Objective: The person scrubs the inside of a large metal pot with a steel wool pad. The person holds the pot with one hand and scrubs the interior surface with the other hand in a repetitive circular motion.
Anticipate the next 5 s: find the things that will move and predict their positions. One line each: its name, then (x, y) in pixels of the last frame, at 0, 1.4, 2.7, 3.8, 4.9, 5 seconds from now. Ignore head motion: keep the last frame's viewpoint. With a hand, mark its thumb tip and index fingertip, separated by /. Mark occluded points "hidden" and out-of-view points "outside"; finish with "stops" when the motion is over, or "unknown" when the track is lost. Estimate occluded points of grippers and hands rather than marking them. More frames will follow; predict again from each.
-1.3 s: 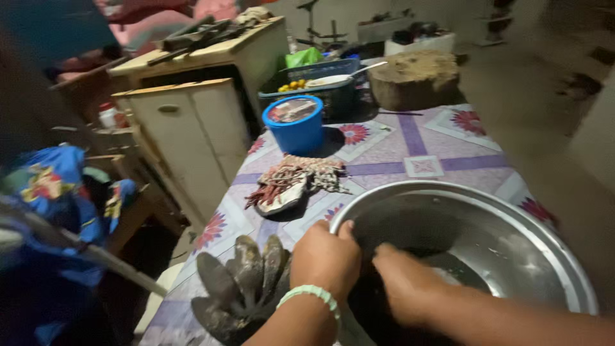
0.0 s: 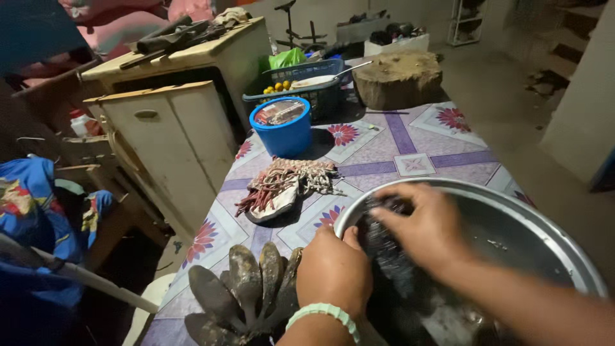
large metal pot: (469, 274) (466, 274) (458, 267) (466, 269) (455, 269) (459, 269)
steel wool pad: (386, 235) hidden (423, 253) hidden (443, 252) (434, 254)
right hand: (377, 209)/(384, 193) (404, 256)/(392, 234) (435, 269)/(410, 251) (414, 284)/(394, 266) (445, 268)/(431, 254) (442, 275)/(429, 256)

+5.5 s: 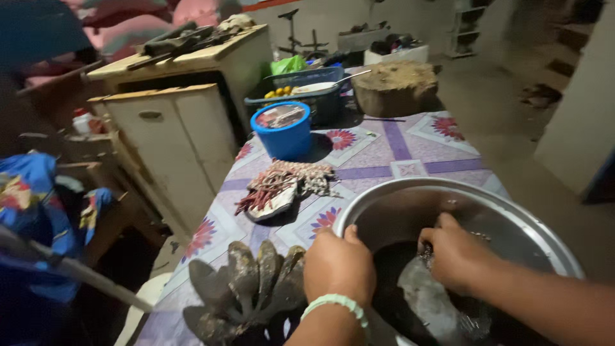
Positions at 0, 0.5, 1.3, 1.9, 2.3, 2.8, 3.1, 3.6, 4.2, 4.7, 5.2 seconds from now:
steel wool pad: (426, 255) (424, 262) (423, 295) (418, 296) (413, 290) (442, 278) (441, 281) (448, 262) (450, 267) (453, 264) (439, 246)
right hand: (430, 269)/(421, 253) (431, 275)/(412, 258) (429, 292)/(417, 285) (428, 297)/(419, 284) (421, 304)/(412, 291) (448, 298)/(437, 281) (450, 303)/(445, 293) (452, 278)/(437, 257) (460, 289)/(437, 265) (452, 277)/(445, 260) (427, 255)/(431, 239)

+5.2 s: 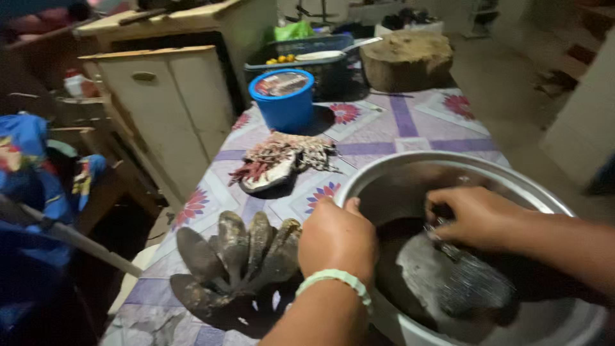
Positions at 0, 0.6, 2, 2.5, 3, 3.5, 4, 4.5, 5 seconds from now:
large metal pot: (469, 255) (463, 253) (469, 249) (452, 251) (458, 249) (436, 247) (426, 251) (435, 231) (427, 223)
steel wool pad: (439, 229) (435, 237) (401, 246) (415, 237) (402, 244) (376, 253) (366, 276) hidden hidden
left hand: (349, 201)/(336, 216) (350, 200)/(335, 214) (354, 200)/(339, 216) (344, 203)/(332, 214) (349, 206)/(332, 214) (325, 232)/(313, 223) (305, 246)/(292, 236) (327, 197)/(327, 173) (331, 197)/(325, 179)
right hand: (426, 237)/(431, 221) (441, 247)/(421, 222) (407, 254)/(392, 227) (419, 251)/(407, 221) (414, 257)/(396, 224) (399, 263)/(368, 238) (395, 287)/(354, 262) (449, 241)/(449, 242) (424, 231)/(425, 239)

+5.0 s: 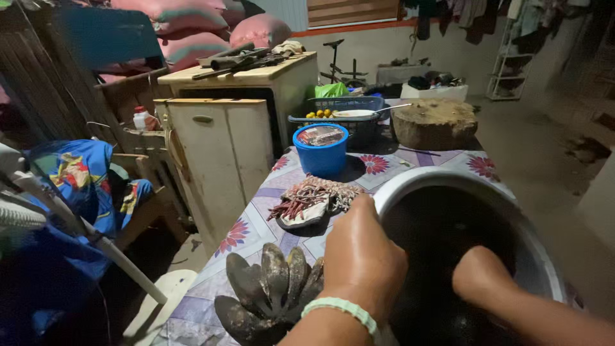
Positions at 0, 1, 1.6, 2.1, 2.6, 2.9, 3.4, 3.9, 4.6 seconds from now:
large metal pot: (464, 262) (498, 246) (523, 250) (515, 244) hidden hidden hidden hidden (463, 265)
left hand: (378, 234)/(373, 218) (421, 231)/(404, 218) (463, 239)/(439, 217) (438, 239)/(423, 212) unknown
right hand: (455, 275)/(457, 283) (376, 231)/(388, 214) (420, 216)/(422, 203) (407, 219)/(411, 210) (402, 223)/(411, 223) (422, 225)/(429, 225) (403, 240)/(409, 239) (432, 246)/(435, 246) (448, 297)/(428, 261)

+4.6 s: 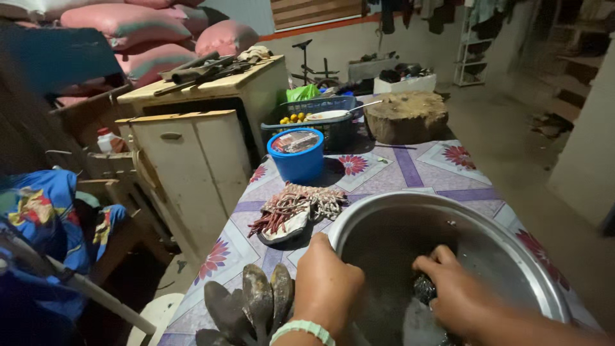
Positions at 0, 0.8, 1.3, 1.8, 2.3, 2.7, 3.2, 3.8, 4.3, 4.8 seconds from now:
large metal pot: (447, 277) (449, 298) (451, 292) (448, 288) (454, 281) (455, 292) (454, 297) (467, 298) (430, 276) (433, 276)
steel wool pad: (425, 288) (383, 307) (369, 300) hidden hidden hidden hidden hidden (388, 296) (388, 307)
left hand: (343, 268)/(330, 249) (354, 280)/(329, 270) (354, 282)/(325, 270) (341, 278)/(325, 264) (345, 278)/(329, 267) (348, 269)/(328, 266) (342, 271)/(330, 261) (355, 261)/(342, 227) (359, 280)/(313, 251) (369, 276)/(319, 235)
right hand: (436, 305)/(414, 269) (405, 328)/(369, 293) (387, 328)/(367, 302) (394, 328)/(370, 298) (391, 322)/(372, 296) (403, 321)/(377, 300) (404, 316)/(388, 284) (400, 313)/(375, 293) (411, 311)/(381, 288) (406, 322)/(378, 292)

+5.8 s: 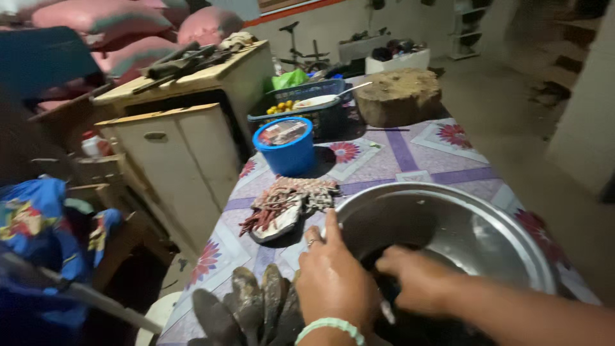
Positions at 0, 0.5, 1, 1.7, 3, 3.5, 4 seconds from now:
large metal pot: (437, 269) (441, 267) (448, 270) (476, 275) (445, 281) (434, 279) (439, 282)
steel wool pad: (386, 283) (385, 282) (405, 274) hidden hidden hidden hidden
left hand: (356, 270)/(325, 211) (359, 273)/(326, 212) (355, 267)/(330, 233) (365, 288)/(353, 288) (330, 275)/(313, 260) (329, 289)/(303, 271) (325, 280)/(304, 266)
right hand: (395, 295)/(377, 275) (401, 290)/(383, 269) (416, 284)/(400, 265) (401, 297)/(389, 275) (384, 317)/(367, 301) (371, 290)/(365, 280) (375, 298)/(367, 295)

